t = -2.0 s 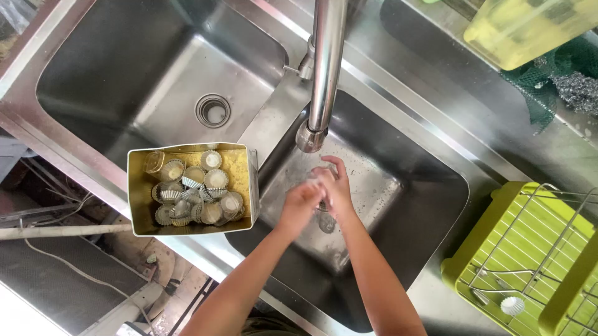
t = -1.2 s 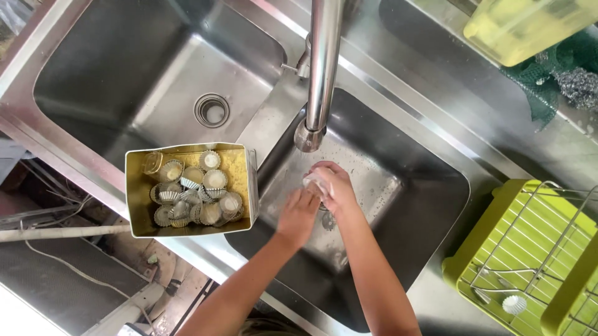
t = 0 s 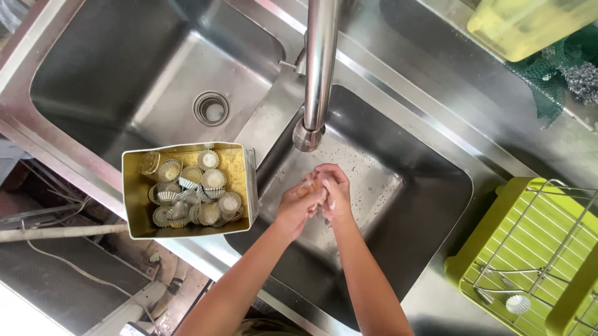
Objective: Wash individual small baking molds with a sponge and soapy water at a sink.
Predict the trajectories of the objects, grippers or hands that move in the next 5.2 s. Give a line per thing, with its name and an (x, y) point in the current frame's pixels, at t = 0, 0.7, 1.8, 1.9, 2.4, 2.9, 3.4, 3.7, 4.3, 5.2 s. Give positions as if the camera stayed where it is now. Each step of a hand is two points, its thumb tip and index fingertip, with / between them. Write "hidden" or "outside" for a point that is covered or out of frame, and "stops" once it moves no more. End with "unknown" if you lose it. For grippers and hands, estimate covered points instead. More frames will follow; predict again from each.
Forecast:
small clear plastic cup: (320, 187) (324, 188) (318, 185) (312, 185) (318, 187) (319, 188) (317, 190) (323, 188) (330, 204) (324, 198)
orange sponge: (306, 190) (313, 197) (316, 195) (305, 191) (314, 193) (311, 195) (308, 195) (306, 205) (307, 211) (303, 224)
left hand: (321, 193)/(322, 189) (322, 200)/(321, 195) (320, 200)/(323, 190) (321, 197)/(321, 188) (323, 195)/(328, 188) (318, 203)/(321, 200) (318, 201)/(321, 194) (315, 202)/(312, 206) (324, 222)/(316, 211) (316, 225)/(321, 218)
right hand: (321, 176)/(320, 171) (341, 175)/(331, 174) (326, 171)/(321, 165) (319, 176)/(315, 171) (326, 174)/(320, 173) (325, 172)/(319, 173) (324, 173)/(315, 173) (334, 173)/(321, 176) (339, 215)/(344, 205) (315, 231)/(332, 221)

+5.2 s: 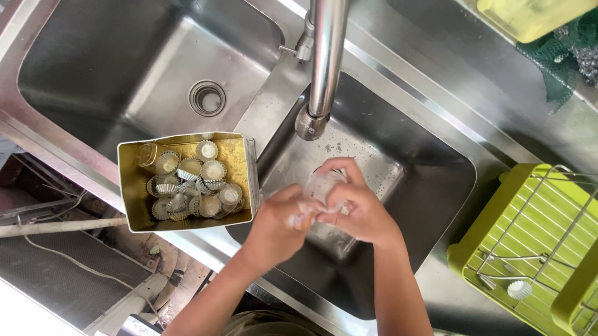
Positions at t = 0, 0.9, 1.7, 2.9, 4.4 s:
orange sponge: (303, 215) (301, 185) hidden hidden (307, 213)
left hand: (316, 216)/(321, 208) (312, 190)/(315, 187) (310, 185)/(315, 196) (316, 204)/(317, 205) (321, 212)/(324, 195)
right hand: (315, 222)/(332, 211) (305, 214)/(313, 177) (319, 196)/(317, 175) (312, 191)/(316, 170) (319, 206)/(326, 175)

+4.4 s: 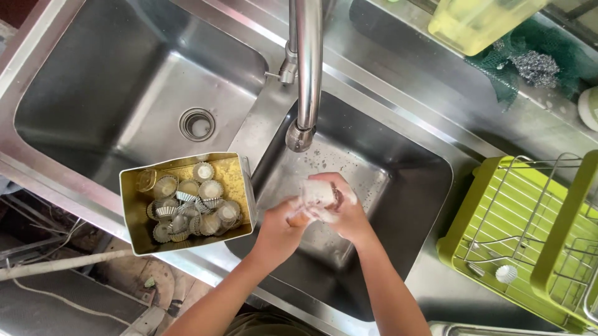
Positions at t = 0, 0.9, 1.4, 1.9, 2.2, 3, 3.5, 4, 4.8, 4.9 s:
small clear plastic cup: (320, 194) (319, 192) (320, 199) (330, 195) (326, 195) (326, 192) (304, 180) (288, 173) hidden hidden
orange sponge: (298, 217) (282, 183) (297, 184) (305, 212) (311, 219) (236, 219) (208, 191) stops
left hand: (312, 216)/(313, 200) (300, 200)/(290, 170) (315, 196)/(304, 178) (315, 200)/(307, 184) (322, 207)/(325, 196) (245, 212)/(234, 191) (208, 156)/(201, 145) (512, 123)/(530, 103) (545, 66)/(594, 24) (541, 46)/(589, 14)
right hand: (310, 210)/(313, 180) (341, 198)/(334, 174) (341, 190)/(325, 175) (358, 171)/(331, 172) (348, 176)/(331, 175) (358, 174)/(333, 171) (311, 166)/(300, 166) (307, 165)/(290, 169) (333, 176)/(310, 171) (333, 176)/(310, 172)

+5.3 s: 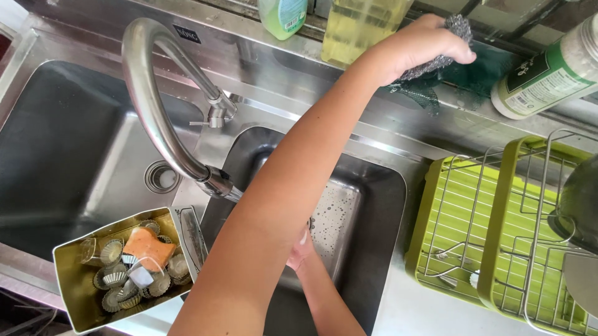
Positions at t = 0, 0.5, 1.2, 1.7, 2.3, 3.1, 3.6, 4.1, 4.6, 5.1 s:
small clear plastic cup: hidden hidden (296, 246) (298, 242) (283, 224) (261, 198) (265, 201) (277, 201) (273, 202) (269, 200)
steel wool scrubber: (447, 47) (446, 58) (429, 113) (433, 125) (439, 140) (255, 198) (262, 203) (279, 206) (278, 207) (270, 201)
green mesh scouring cloth: (462, 77) (462, 77) (462, 77) (432, 93) (417, 73) stops
left hand: (470, 56)/(465, 55) (484, 46)/(444, 60) (421, 111)/(422, 105) (389, 164)/(401, 148) (437, 117)/(456, 113) (261, 200)/(255, 192) (271, 202)/(266, 191) (275, 214)/(273, 196) (278, 212)/(273, 207) (280, 204)/(278, 199)
right hand: (291, 211)/(274, 211) (294, 217)/(277, 216) (305, 227)/(290, 220) (306, 229)/(295, 225) (299, 227)/(287, 224) (267, 184)/(247, 184) (264, 189)/(264, 186) (274, 185)/(275, 185) (272, 184)/(272, 184) (268, 177)/(267, 182)

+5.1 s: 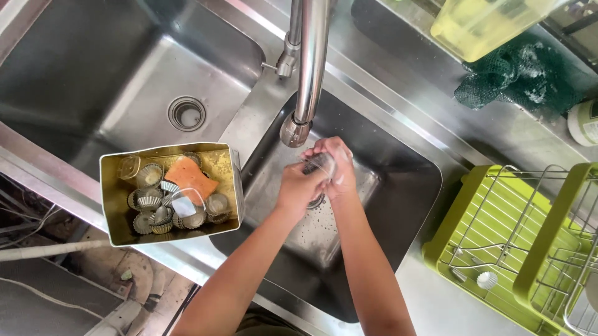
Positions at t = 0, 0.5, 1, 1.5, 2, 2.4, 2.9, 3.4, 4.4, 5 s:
small clear plastic cup: (321, 165) (323, 167) (317, 164) (316, 161) (334, 180) (344, 183) (352, 188) (298, 161) (322, 164) (316, 173)
steel wool scrubber: (312, 168) (313, 187) (306, 172) (310, 198) (315, 201) (319, 205) (329, 208) (294, 188) (280, 168) (300, 162)
left hand: (327, 173)/(324, 168) (317, 166)/(319, 171) (314, 169)/(311, 161) (305, 168)/(309, 162) (319, 181)/(332, 174) (323, 185)/(331, 193) (323, 198)/(339, 200) (296, 175)/(291, 156) (290, 162)/(285, 152) (307, 161)/(300, 152)
right hand: (329, 142)/(324, 147) (338, 142)/(320, 150) (326, 153)/(319, 142) (313, 180)/(321, 143) (329, 181)/(331, 159) (340, 187)/(342, 163) (354, 194)/(352, 168) (298, 159)/(305, 146) (328, 172)/(331, 174) (312, 180)/(311, 177)

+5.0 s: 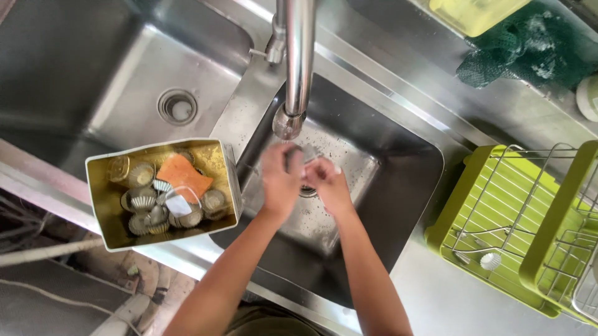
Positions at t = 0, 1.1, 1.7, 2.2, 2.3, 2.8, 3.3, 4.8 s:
small clear plastic cup: (309, 168) (270, 139) (254, 129) (279, 148) (281, 155) (306, 182) (295, 162) (281, 159)
steel wool scrubber: (292, 159) (284, 227) (295, 239) (287, 233) (289, 232) (282, 187) (284, 170) (271, 162)
left hand: (298, 157)/(291, 149) (296, 231)/(282, 215) (306, 242)/(295, 234) (290, 239)/(289, 222) (291, 238)/(292, 221) (288, 189)/(275, 184) (296, 166)/(293, 158) (274, 155)/(274, 152)
right hand: (306, 176)/(304, 173) (268, 137)/(268, 135) (238, 145)/(243, 112) (271, 163)/(277, 131) (273, 162)/(285, 124) (314, 162)/(304, 164) (304, 145)/(289, 158) (290, 138)/(284, 150)

